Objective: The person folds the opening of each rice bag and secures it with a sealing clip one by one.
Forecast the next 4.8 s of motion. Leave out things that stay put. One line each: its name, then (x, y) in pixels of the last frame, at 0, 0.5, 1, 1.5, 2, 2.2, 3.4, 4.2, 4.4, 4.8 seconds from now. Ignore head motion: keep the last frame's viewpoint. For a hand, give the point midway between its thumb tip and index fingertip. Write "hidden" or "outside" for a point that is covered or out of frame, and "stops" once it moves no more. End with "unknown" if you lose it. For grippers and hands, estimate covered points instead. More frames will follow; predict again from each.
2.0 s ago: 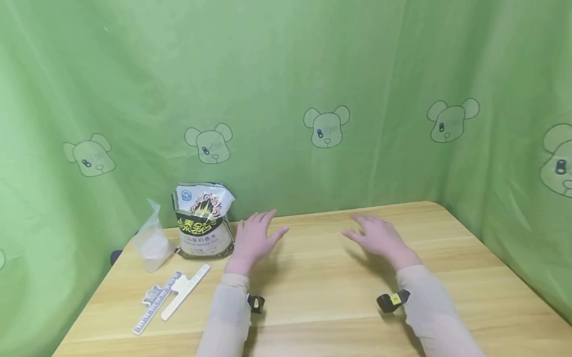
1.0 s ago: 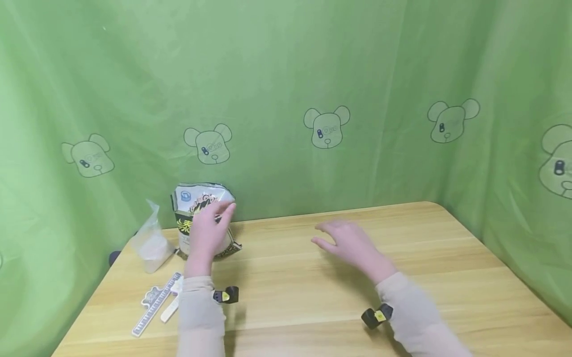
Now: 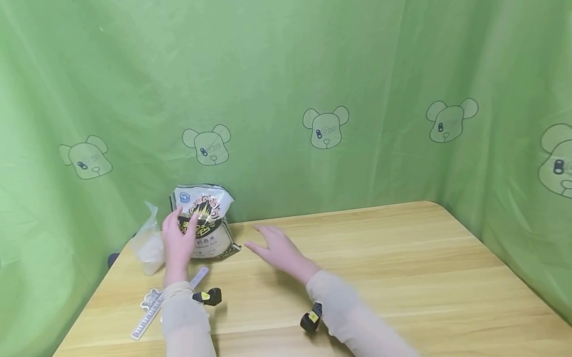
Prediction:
printed rice bag with black and yellow label: (204, 224) (203, 224) (201, 224) (210, 222) (223, 221) (227, 220) (251, 217) (265, 220) (269, 220) (278, 220)
left hand: (204, 209) (196, 214) (201, 214) (209, 214) (221, 215) (223, 214) (247, 215) (259, 216) (264, 216) (272, 217)
right hand: (263, 232) (245, 226) (238, 226) (244, 223) (255, 219) (258, 218) (282, 216) (295, 218) (299, 218) (306, 219)

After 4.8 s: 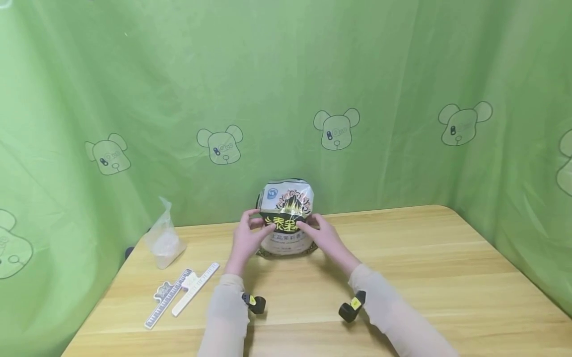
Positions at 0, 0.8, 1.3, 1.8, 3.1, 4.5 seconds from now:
printed rice bag with black and yellow label: (287, 218) (303, 222) (313, 223) (323, 225) (344, 232) (348, 235)
left hand: (281, 216) (299, 219) (307, 222) (317, 225) (336, 232) (332, 230)
right hand: (315, 219) (333, 222) (341, 223) (352, 225) (374, 234) (390, 239)

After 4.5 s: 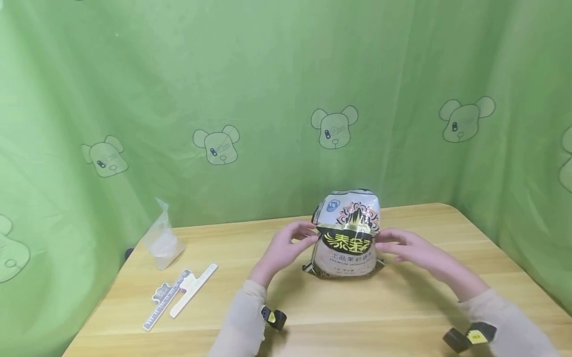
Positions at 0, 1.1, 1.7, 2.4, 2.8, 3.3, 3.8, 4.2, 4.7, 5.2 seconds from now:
left hand: (329, 231) (315, 199) (328, 198) (333, 200) (333, 201) (333, 201) (335, 202) (336, 202) (340, 204) (348, 203)
right hand: (389, 240) (380, 197) (361, 185) (355, 196) (355, 196) (356, 195) (358, 196) (366, 191) stops

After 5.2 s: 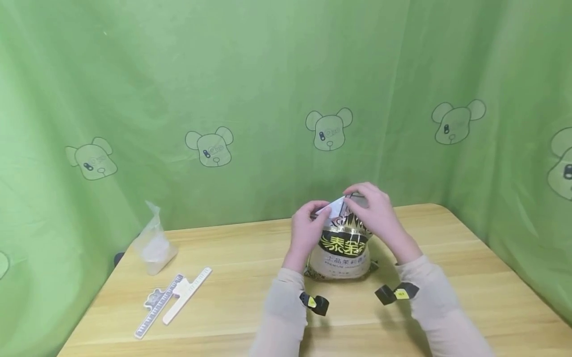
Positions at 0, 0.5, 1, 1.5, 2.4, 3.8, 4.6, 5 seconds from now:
left hand: (343, 205) (347, 204) (348, 204) (342, 206) (330, 213) (349, 202) (343, 205) (338, 208)

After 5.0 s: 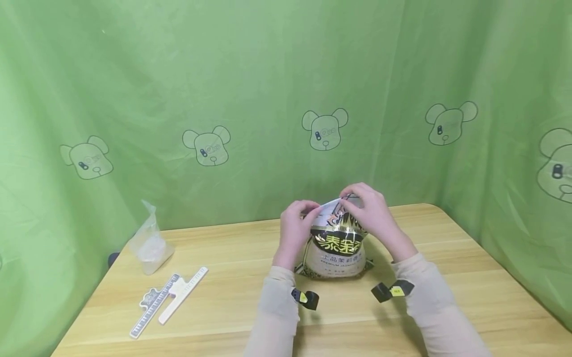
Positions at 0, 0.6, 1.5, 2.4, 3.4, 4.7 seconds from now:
left hand: (334, 207) (327, 210) (322, 213) (298, 226) (246, 264) (199, 280)

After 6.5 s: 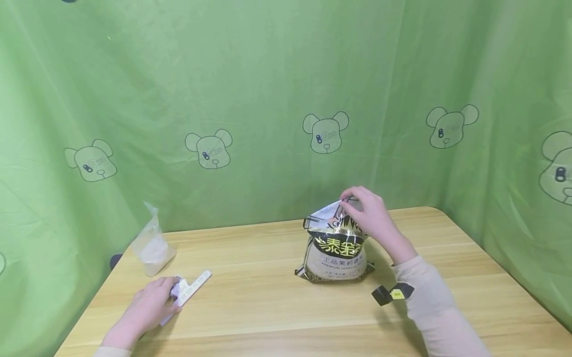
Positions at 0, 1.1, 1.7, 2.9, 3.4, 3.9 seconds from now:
glossy light purple sealing clip: (186, 295) (187, 296) (189, 290) (197, 262) (216, 249) (239, 237)
left hand: (197, 290) (198, 287) (201, 282) (210, 259) (227, 247) (250, 235)

